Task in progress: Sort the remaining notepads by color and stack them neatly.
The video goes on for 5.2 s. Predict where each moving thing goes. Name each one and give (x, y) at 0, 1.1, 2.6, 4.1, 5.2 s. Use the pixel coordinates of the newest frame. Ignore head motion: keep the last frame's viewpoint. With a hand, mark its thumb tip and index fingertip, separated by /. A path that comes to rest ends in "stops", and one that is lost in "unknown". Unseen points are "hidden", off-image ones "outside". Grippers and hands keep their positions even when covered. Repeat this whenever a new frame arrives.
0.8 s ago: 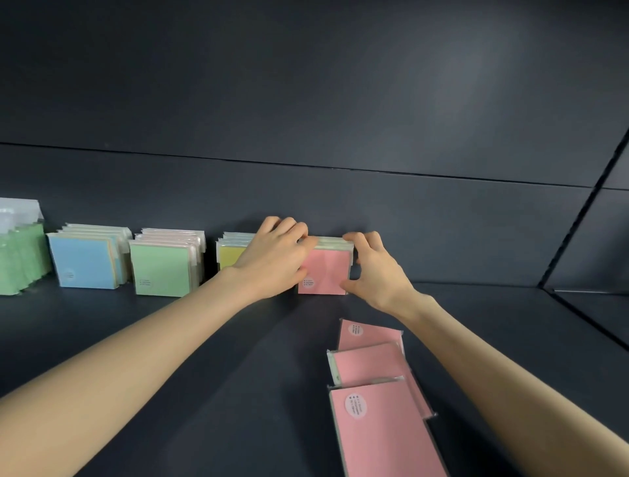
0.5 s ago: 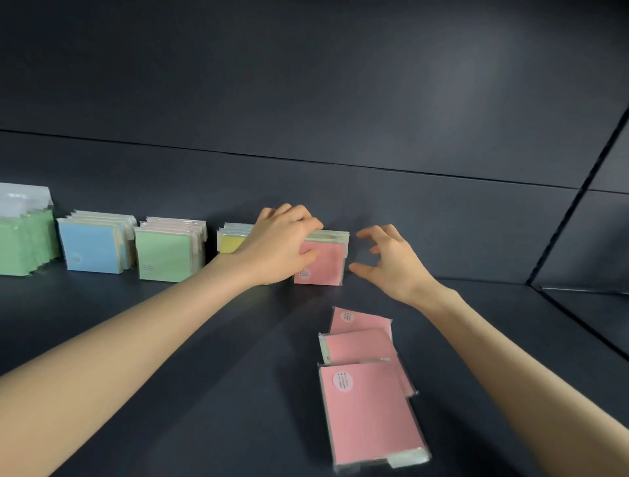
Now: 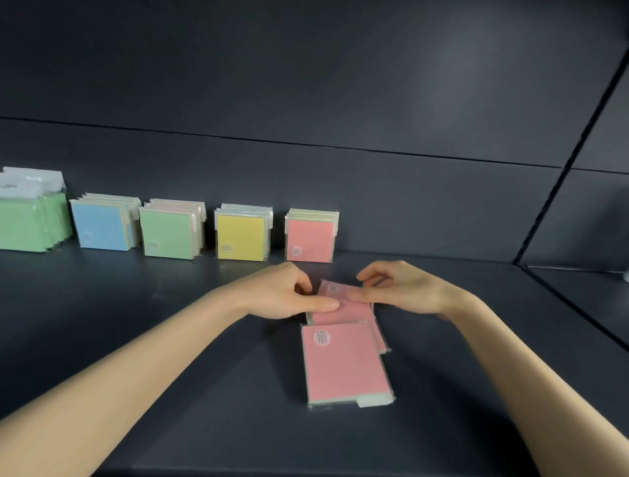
pink notepad in clear wrapper: (346, 295) (361, 257) (345, 252) (350, 282) hidden
pink notepad in clear wrapper: (347, 316) (324, 283) (311, 269) (360, 279) hidden
pink notepad in clear wrapper: (345, 363) (345, 363) (345, 363) (319, 277) (306, 250)
left hand: (341, 302)/(300, 308) (309, 299)/(310, 282) (326, 268)/(321, 244) (311, 265)/(298, 250) (297, 240)/(300, 218)
right hand: (346, 293)/(352, 279) (369, 262)/(369, 252) (353, 255)/(363, 253) (332, 296)/(342, 264) (313, 261)/(329, 222)

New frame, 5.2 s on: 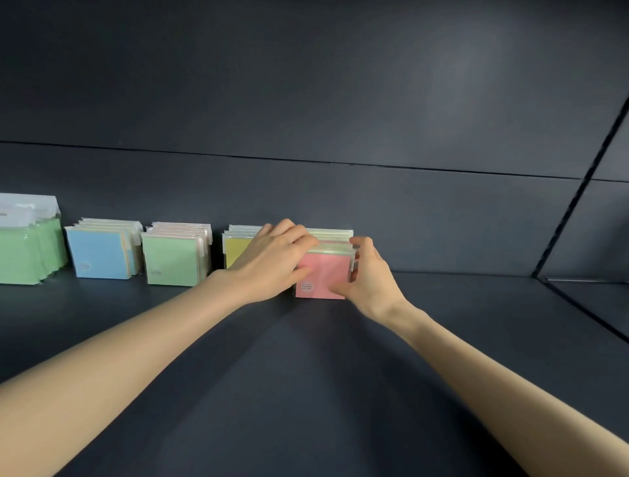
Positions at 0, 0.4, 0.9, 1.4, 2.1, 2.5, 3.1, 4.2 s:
left hand: (312, 263)/(314, 239) (313, 266)/(323, 222) (310, 261)/(322, 222) (313, 247)/(316, 212) (307, 248)/(314, 234) (305, 250)/(313, 234) (302, 253)/(303, 242) (302, 248)/(310, 232)
right hand: (329, 284)/(344, 242) (334, 281)/(344, 223) (341, 278)/(338, 228) (336, 271)/(336, 227) (339, 266)/(338, 228) (339, 269)/(338, 228) (340, 267)/(338, 228) (336, 262)/(341, 229)

